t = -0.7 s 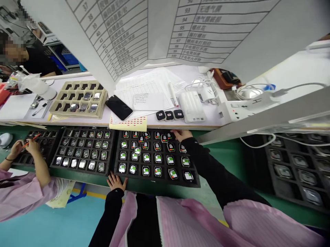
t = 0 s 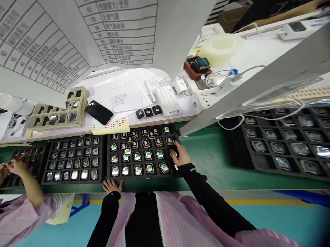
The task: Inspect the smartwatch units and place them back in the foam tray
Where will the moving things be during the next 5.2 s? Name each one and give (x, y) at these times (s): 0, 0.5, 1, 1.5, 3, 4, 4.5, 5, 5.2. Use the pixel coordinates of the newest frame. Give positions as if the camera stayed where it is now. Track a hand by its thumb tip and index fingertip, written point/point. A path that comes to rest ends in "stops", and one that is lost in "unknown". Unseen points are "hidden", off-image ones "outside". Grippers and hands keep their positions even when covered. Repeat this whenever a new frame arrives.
left hand: (121, 181)/(110, 178) (121, 181)/(110, 178) (121, 181)/(110, 178) (121, 181)/(110, 178) (122, 182)/(112, 180) (122, 183)/(112, 180) (123, 182)/(113, 181) (123, 184)/(114, 181) (129, 185)/(127, 183)
right hand: (173, 150)/(174, 139) (173, 144)/(172, 137) (169, 151)/(172, 141) (156, 153)/(155, 141) (128, 156)/(127, 145) unknown

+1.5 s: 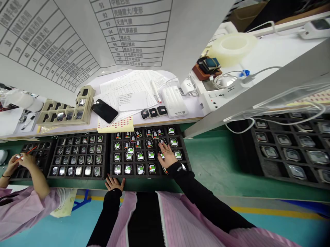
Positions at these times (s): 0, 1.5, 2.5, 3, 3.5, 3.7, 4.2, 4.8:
smartwatch unit with yellow tab: hidden hidden hidden hidden hidden (140, 145) (139, 174) (142, 173)
left hand: (123, 180)/(112, 176) (124, 180)/(114, 178) (124, 181)/(114, 178) (124, 181)/(115, 179) (124, 182)/(116, 179) (131, 184)/(128, 182) (143, 184)/(138, 163) (141, 180)/(144, 166)
right hand: (159, 154)/(159, 142) (131, 155)/(130, 144) unknown

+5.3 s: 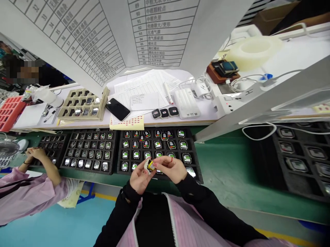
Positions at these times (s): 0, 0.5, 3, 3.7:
left hand: (147, 170)/(149, 159) (153, 169)/(150, 154) (134, 184)/(122, 175) (138, 180)/(125, 175)

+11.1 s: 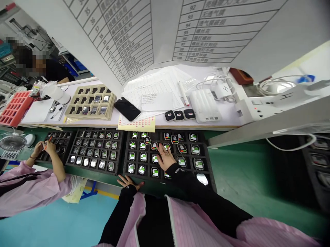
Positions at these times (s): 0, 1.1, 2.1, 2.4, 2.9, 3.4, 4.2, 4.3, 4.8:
right hand: (158, 155)/(159, 142) (173, 141)/(178, 132) (171, 142)/(172, 135) (170, 142)/(171, 135) (151, 139)/(151, 131) (173, 141)/(170, 132) (162, 135)/(164, 130) (164, 138)/(165, 131) (165, 138)/(164, 131)

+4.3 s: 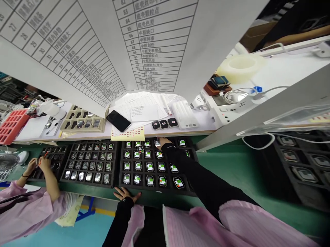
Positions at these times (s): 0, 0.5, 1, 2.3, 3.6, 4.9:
right hand: (157, 146)/(157, 139) (157, 146)/(156, 140) (156, 150)/(159, 142) (173, 153)/(177, 139) (151, 150)/(155, 141) (143, 153)/(141, 148)

